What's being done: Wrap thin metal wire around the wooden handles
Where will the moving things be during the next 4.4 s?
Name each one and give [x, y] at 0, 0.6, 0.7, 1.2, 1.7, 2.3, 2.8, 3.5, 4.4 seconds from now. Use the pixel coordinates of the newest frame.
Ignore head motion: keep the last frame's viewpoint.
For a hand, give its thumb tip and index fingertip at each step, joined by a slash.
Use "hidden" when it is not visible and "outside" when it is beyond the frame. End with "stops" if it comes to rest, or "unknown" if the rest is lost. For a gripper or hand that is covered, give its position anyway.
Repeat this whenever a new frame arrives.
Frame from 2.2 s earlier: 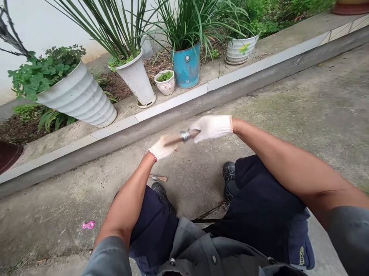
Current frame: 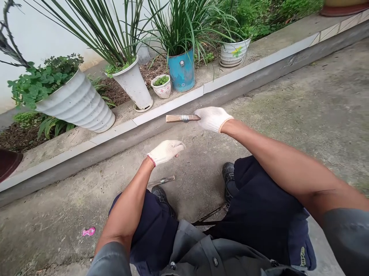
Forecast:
wooden handle wound with wire: [194, 117] [192, 152] [189, 139] [199, 123] [190, 132] [200, 146] [193, 118] [190, 139] [192, 147]
thin metal wire: [184, 133] [182, 148] hidden hidden hidden [183, 144] [183, 132] hidden hidden
left hand: [184, 146]/[184, 152] [178, 142]/[179, 145] [180, 145]/[180, 149] [180, 142]/[181, 147] [183, 144]/[182, 149] [176, 139]/[178, 143] [183, 145]/[185, 149] [181, 145]/[180, 150] [182, 144]/[181, 150]
right hand: [199, 122]/[199, 121] [202, 154]/[201, 153] [197, 145]/[198, 143] [208, 126]/[203, 126] [196, 140]/[197, 137] [210, 146]/[208, 145] [199, 124]/[199, 122] [197, 147]/[198, 144] [201, 151]/[201, 149]

